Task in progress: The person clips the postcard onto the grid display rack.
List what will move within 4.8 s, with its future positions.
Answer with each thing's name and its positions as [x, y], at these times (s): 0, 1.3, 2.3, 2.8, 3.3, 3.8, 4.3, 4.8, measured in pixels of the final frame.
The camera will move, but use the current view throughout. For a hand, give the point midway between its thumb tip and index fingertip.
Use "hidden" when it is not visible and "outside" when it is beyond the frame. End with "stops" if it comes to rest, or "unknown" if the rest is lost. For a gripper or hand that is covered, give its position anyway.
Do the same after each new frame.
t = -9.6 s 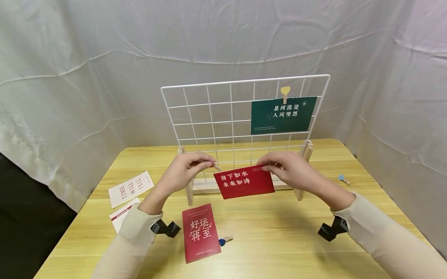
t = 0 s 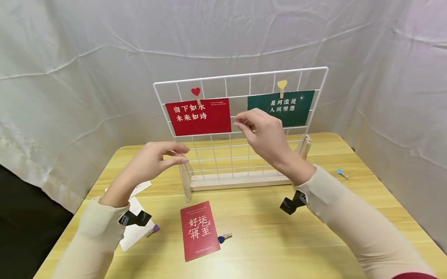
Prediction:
left hand: [189, 157] [189, 191] [191, 205] [197, 208] [202, 214] [211, 220] [209, 221] [207, 223]
right hand: [237, 123] [239, 169] [231, 204] [226, 218] [221, 236] [222, 241] stops

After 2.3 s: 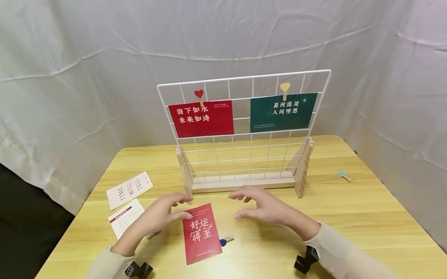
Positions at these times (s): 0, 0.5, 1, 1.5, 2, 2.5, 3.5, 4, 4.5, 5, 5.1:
red vertical postcard: [202, 232] [202, 232] [202, 232] [202, 234] [203, 233] [200, 235] [204, 227] [206, 226] [212, 211] [220, 202] [223, 200]
dark blue heart clip: [226, 241] [226, 241] [226, 241] [226, 241] [225, 243] [226, 243] [231, 223] [234, 216] [239, 207] [243, 194] [245, 192]
left hand: [193, 207] [199, 210] [204, 217] [213, 222] [211, 223] [208, 226] [210, 218] [207, 209] [205, 198] [215, 195] [216, 194]
right hand: [234, 206] [228, 221] [224, 239] [224, 244] [226, 243] [227, 243] [231, 224] [234, 217] [238, 208] [242, 193] [243, 190]

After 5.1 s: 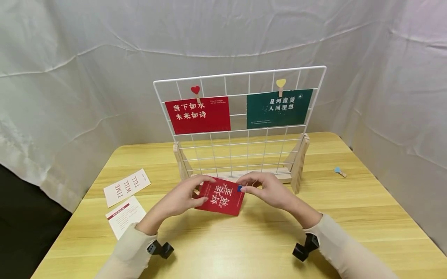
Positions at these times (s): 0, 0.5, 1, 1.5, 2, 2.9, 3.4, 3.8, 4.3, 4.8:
red vertical postcard: [220, 196] [227, 189] [239, 178] [250, 169] [257, 162] [268, 157] [273, 153] [275, 154] [275, 157] [275, 158]
dark blue heart clip: [242, 188] [244, 177] [254, 164] [266, 153] [274, 149] [282, 142] [284, 135] [283, 134] [281, 138] [279, 139]
left hand: [214, 190] [217, 174] [229, 164] [243, 158] [252, 151] [269, 144] [274, 142] stops
right hand: [240, 187] [243, 177] [254, 165] [265, 154] [273, 148] [283, 137] [287, 132] [287, 130] [284, 133] [282, 134]

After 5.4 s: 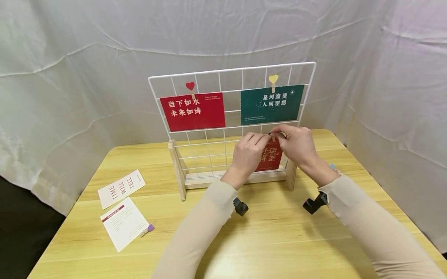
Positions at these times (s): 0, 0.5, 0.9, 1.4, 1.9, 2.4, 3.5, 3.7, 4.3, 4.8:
left hand: [268, 137] [268, 137] [269, 137] [269, 137] [266, 139] [262, 139] [267, 149] [265, 152] [251, 163] [235, 171]
right hand: [275, 132] [273, 132] [273, 132] [271, 132] [272, 132] [273, 133] [278, 139] [280, 140] [298, 140] [315, 140]

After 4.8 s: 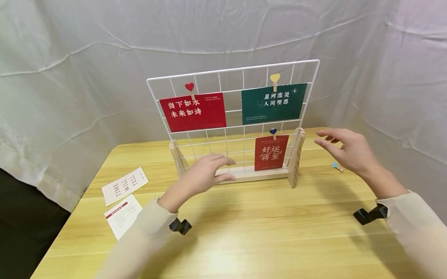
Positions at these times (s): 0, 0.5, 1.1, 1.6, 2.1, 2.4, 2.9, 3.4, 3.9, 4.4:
left hand: [236, 172] [215, 179] [194, 185] [176, 190] [156, 193] [147, 194] [134, 203] [124, 209] [121, 211] [121, 212]
right hand: [318, 139] [325, 143] [328, 149] [329, 154] [331, 158] [330, 160] [333, 162] [333, 165] stops

